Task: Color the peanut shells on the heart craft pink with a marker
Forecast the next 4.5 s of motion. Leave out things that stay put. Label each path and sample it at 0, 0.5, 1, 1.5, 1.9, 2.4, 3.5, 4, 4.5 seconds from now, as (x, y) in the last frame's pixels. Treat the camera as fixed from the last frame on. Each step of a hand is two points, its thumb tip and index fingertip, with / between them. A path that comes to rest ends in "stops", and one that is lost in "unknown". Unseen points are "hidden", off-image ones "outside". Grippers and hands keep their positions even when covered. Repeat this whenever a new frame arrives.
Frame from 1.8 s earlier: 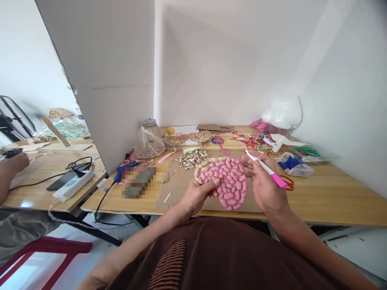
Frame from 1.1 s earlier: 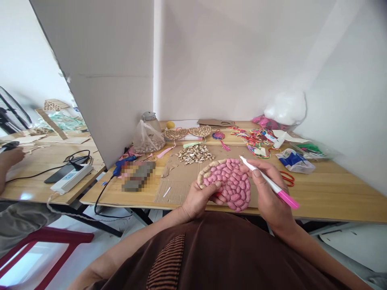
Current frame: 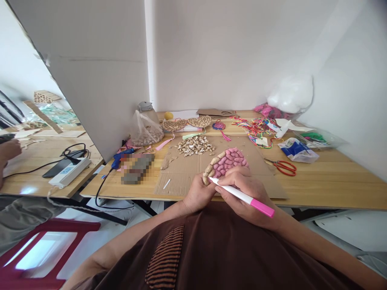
right hand: (220, 188)/(222, 190) (222, 186)/(223, 188) (222, 184)/(223, 187) (220, 187)/(221, 189) (219, 187)/(220, 188) (224, 184)/(223, 183) (218, 187)/(220, 191) stops

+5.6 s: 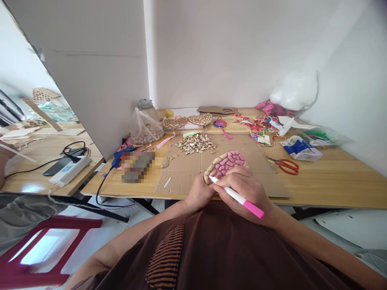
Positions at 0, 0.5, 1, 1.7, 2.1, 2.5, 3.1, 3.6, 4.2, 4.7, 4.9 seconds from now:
pink and white marker: (236, 197) (237, 197) (236, 198) (236, 198) (236, 198) (236, 198) (236, 198) (239, 184) (238, 189) (241, 188) (237, 191)
left hand: (230, 182)/(226, 176) (230, 183)/(226, 179) (230, 183)/(226, 177) (231, 183)/(226, 179) (230, 182)/(225, 179) (231, 182)/(225, 178) (225, 178)/(219, 172) (225, 177)/(220, 180) stops
right hand: (219, 185)/(220, 189) (219, 185)/(221, 189) (219, 186)/(221, 191) (218, 185)/(221, 190) (218, 185)/(221, 190) (218, 183)/(222, 190) (218, 185)/(222, 191) (224, 180)/(222, 179) (225, 182)/(224, 183) (226, 184)/(228, 184) (225, 184)/(227, 186)

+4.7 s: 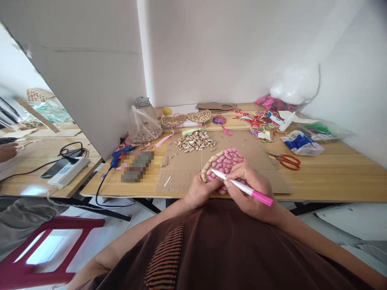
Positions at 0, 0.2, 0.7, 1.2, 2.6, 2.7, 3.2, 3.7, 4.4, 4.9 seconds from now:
pink and white marker: (241, 186) (238, 188) (240, 188) (234, 191) (239, 185) (239, 185) (235, 190) (235, 191) (239, 187) (235, 192)
left hand: (227, 180)/(223, 180) (229, 182)/(222, 179) (226, 180)/(223, 177) (226, 181)/(222, 176) (228, 180)/(225, 176) (228, 180)/(224, 176) (227, 180)/(223, 175) (227, 181)/(223, 173) (226, 181)/(224, 175) (227, 181)/(224, 171)
right hand: (226, 182)/(228, 182) (225, 182)/(227, 184) (227, 183)/(228, 185) (225, 185)/(225, 187) (226, 182)/(226, 183) (226, 182)/(226, 184) (225, 184)/(224, 187) (224, 185)/(222, 187) (226, 184)/(226, 186) (225, 187)/(224, 189)

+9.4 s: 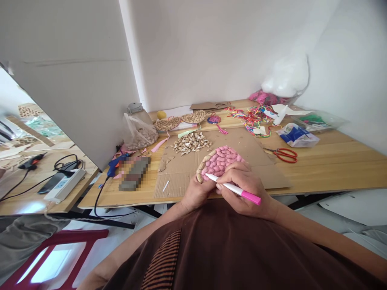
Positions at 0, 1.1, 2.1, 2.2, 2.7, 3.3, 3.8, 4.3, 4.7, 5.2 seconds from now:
left hand: (223, 179)/(222, 171) (224, 180)/(219, 178) (222, 180)/(220, 175) (223, 180)/(220, 177) (222, 181)/(220, 179) (222, 179)/(220, 177) (222, 179)/(219, 175) (220, 178)/(218, 176) (216, 177)/(216, 179) (220, 177)/(219, 179)

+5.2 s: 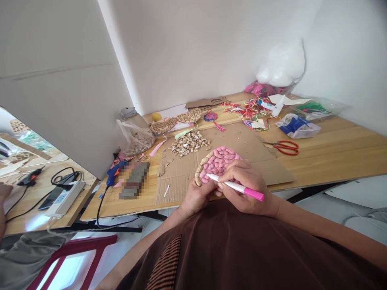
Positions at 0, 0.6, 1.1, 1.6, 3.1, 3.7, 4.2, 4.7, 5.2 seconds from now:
peanut shell heart craft: (220, 167) (221, 166) (226, 165) (220, 169) (204, 183) (198, 185) (202, 189) (205, 180) (205, 186)
pink and white marker: (235, 186) (237, 181) (244, 180) (252, 179) (250, 173) (238, 173) (237, 176) (235, 174) (233, 173)
left hand: (220, 180)/(219, 180) (220, 178)/(221, 182) (227, 178)/(225, 182) (216, 173)/(213, 174) (195, 165)/(195, 165) (191, 168)/(192, 167) (194, 172)/(196, 172) (170, 159)/(193, 157) (177, 175)/(198, 170)
right hand: (223, 182)/(223, 186) (225, 179)/(226, 183) (231, 177)/(233, 180) (237, 178)/(237, 176) (241, 170)/(241, 172) (232, 170)/(233, 174) (232, 174)/(230, 177) (231, 172)/(229, 175) (230, 170)/(228, 173)

